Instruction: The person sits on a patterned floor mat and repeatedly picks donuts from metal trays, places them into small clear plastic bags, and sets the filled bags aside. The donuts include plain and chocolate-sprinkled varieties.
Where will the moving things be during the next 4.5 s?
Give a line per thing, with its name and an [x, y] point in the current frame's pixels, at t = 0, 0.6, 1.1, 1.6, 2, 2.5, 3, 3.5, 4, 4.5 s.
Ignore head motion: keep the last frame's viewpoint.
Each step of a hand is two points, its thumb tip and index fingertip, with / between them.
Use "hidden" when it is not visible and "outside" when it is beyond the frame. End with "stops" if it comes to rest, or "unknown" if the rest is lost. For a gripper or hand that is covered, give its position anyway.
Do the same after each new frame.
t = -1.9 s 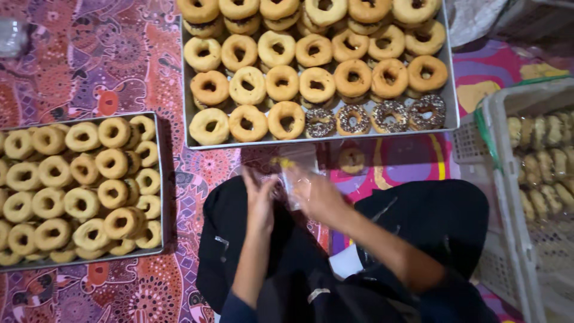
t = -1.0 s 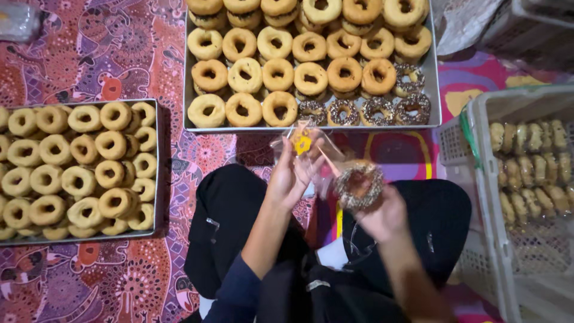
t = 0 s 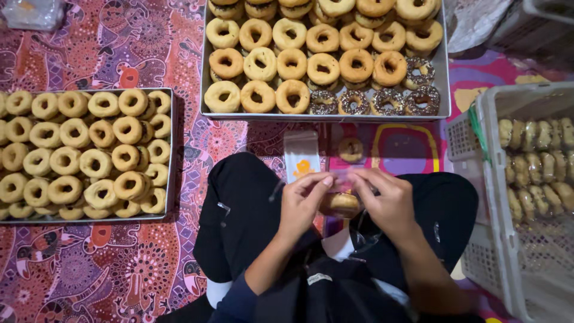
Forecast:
chocolate-sprinkled donut: [341, 203] [317, 261] [281, 226] [262, 213] [352, 140] stops
chocolate-sprinkled donut: [356, 65] [356, 65] [356, 65] [356, 65] [356, 65] [356, 65] [356, 65] [350, 147] [322, 165] [333, 186]
clear plastic bag with yellow logo: [341, 193] [321, 250] [278, 221] [261, 211] [352, 140] stops
clear plastic bag with yellow logo: [302, 158] [302, 158] [302, 158] [302, 158] [302, 158] [301, 164] [265, 160] [290, 136] [312, 148] [331, 177]
left hand: [329, 182]/[331, 173] [325, 250]/[334, 252] [264, 210]/[270, 205] [258, 231]/[251, 217] [298, 173]/[289, 153] [297, 182]/[286, 150] [252, 154]/[265, 151] [273, 130]/[295, 125] [320, 152]/[322, 139] [323, 177]/[326, 167]
right hand: [356, 174]/[353, 164] [372, 233]/[362, 188] [293, 205]/[285, 208] [280, 214]/[283, 206] [354, 150]/[362, 155] [289, 158]/[293, 159] [324, 132]/[327, 121] [367, 141]/[350, 132] [341, 175]/[340, 153] [349, 164]/[346, 154]

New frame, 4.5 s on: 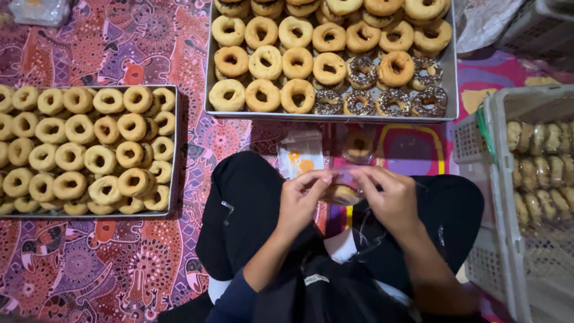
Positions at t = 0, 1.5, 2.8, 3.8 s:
chocolate-sprinkled donut: [358, 144] [358, 144] [564, 275] hidden
chocolate-sprinkled donut: [342, 193] [263, 207] [542, 272] hidden
bagged donut: [358, 149] [358, 149] [566, 281] hidden
clear plastic bag with yellow logo: [358, 144] [358, 144] [564, 275] hidden
clear plastic bag with yellow logo: [342, 187] [263, 205] [553, 270] hidden
left hand: [332, 183]/[335, 172] [258, 220]/[252, 213] [326, 189]/[330, 171] [293, 154]/[285, 143]
right hand: [359, 170]/[356, 160] [282, 202]/[280, 200] [533, 273]/outside unknown

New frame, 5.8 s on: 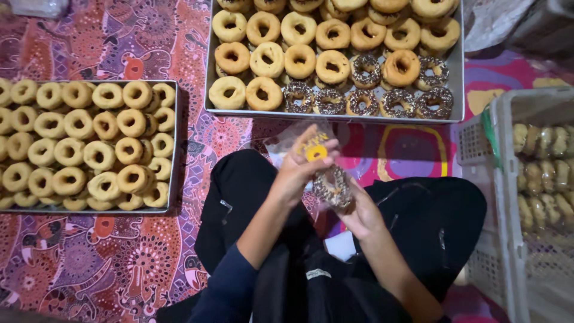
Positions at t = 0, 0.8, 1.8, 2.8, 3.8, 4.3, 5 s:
chocolate-sprinkled donut: [334, 187] [352, 205] [334, 248] [297, 190] [357, 148] stops
clear plastic bag with yellow logo: [314, 153] [351, 198] [336, 243] [297, 190] [357, 148] stops
clear plastic bag with yellow logo: hidden hidden hidden hidden [314, 194] [299, 207] [277, 154]
left hand: [321, 155]/[319, 131] [334, 183]/[340, 174] [336, 245]/[344, 238] [280, 212]/[273, 196] [306, 175]/[307, 172] [308, 165]/[316, 164] [261, 148]/[281, 144]
right hand: [350, 179]/[337, 167] [369, 182]/[367, 172] [354, 244]/[349, 211] [312, 191]/[317, 179] [321, 182]/[320, 181] [338, 196]/[319, 192] [393, 64]/[405, 63]

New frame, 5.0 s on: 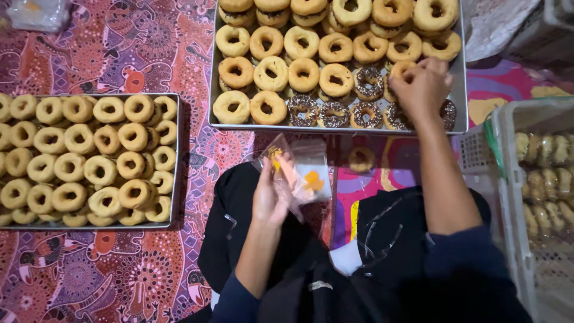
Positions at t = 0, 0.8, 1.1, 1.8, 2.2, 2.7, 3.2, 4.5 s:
chocolate-sprinkled donut: [404, 76] [335, 192] [339, 181] [333, 258] [335, 273] [335, 254] [254, 211] [357, 156]
clear plastic bag with yellow logo: [281, 166] [324, 178] [340, 182] [341, 249] [341, 265] [336, 255] [254, 211] [357, 156]
left hand: [264, 161]/[285, 156] [327, 163]/[329, 152] [333, 178]/[325, 164] [334, 230]/[347, 220] [330, 246]/[334, 239] [323, 239]/[335, 229] [243, 229]/[240, 227] [303, 177]/[295, 148]
right hand: [395, 77]/[407, 75] [352, 197]/[351, 169] [353, 196]/[364, 178] [377, 207]/[381, 206] [366, 220]/[370, 216] [325, 269]/[318, 255] [275, 215]/[274, 212] [303, 165]/[305, 161]

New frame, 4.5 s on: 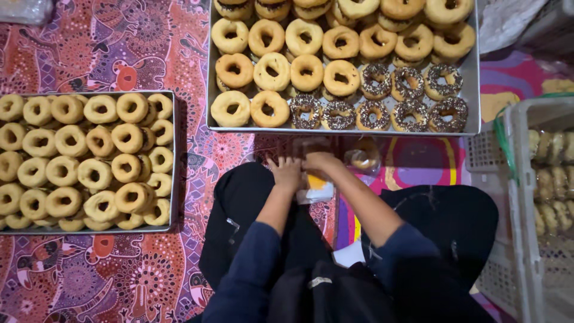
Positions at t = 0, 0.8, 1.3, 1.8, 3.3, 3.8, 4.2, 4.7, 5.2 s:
chocolate-sprinkled donut: [362, 160] [362, 160] [362, 160] [362, 160] [362, 160] [370, 167] [421, 174] outside outside
chocolate-sprinkled donut: [362, 155] [362, 155] [362, 155] [362, 155] [362, 155] [369, 164] [412, 179] outside [567, 258]
chocolate-sprinkled donut: [341, 78] [346, 74] [337, 197] [344, 192] [267, 213] [367, 158] [396, 183] outside [542, 256]
clear plastic bag with yellow logo: [362, 160] [362, 160] [362, 160] [362, 160] [362, 160] [370, 167] [421, 174] outside outside
clear plastic bag with yellow logo: [362, 155] [362, 155] [362, 155] [362, 155] [362, 155] [369, 164] [412, 179] outside [567, 258]
clear plastic bag with yellow logo: [314, 176] [272, 168] [325, 173] [343, 186] [267, 213] [367, 158] [396, 183] outside [542, 256]
left hand: [306, 176]/[297, 146] [257, 161]/[279, 151] [318, 167]/[320, 145] [332, 188]/[333, 177] [252, 234]/[250, 230] [355, 169]/[351, 163] [383, 183]/[383, 172] [367, 229]/[369, 206] [336, 231]/[337, 213]
right hand: [306, 163]/[307, 159] [342, 88]/[348, 80] [362, 194]/[343, 174] [355, 205]/[352, 195] [290, 217]/[288, 217] [367, 165]/[372, 162] [401, 186]/[404, 167] outside [556, 239]/outside

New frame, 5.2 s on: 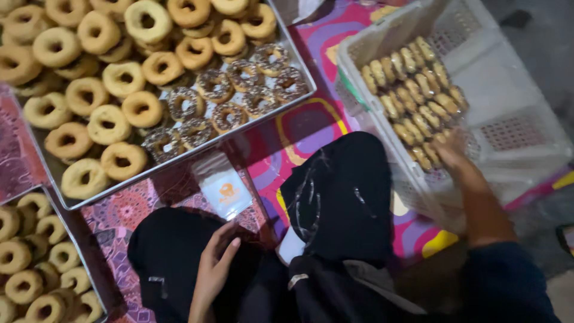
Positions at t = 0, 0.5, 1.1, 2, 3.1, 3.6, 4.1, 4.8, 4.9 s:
chocolate-sprinkled donut: [124, 161] [124, 161] [124, 161] [207, 210] [219, 222] [241, 254] [227, 288] [165, 256] [172, 262]
clear plastic bag with yellow logo: [222, 185] [222, 196] [182, 199] [164, 202] [222, 210] [251, 241] [240, 274] [173, 250] [180, 257]
left hand: [238, 243]/[235, 226] [213, 211]/[187, 192] [149, 221]/[134, 217] [93, 225]/[105, 199] [191, 236]/[183, 219] [215, 255]/[217, 246] [193, 300]/[201, 289] [141, 292]/[138, 289] [150, 296]/[147, 295]
right hand: [425, 141]/[461, 123] [210, 187]/[203, 183] [172, 233]/[162, 217] [196, 199]/[176, 203] [207, 213]/[207, 212] [217, 259]/[207, 249] [283, 213]/[257, 180] [171, 252]/[170, 253] [176, 256]/[177, 257]

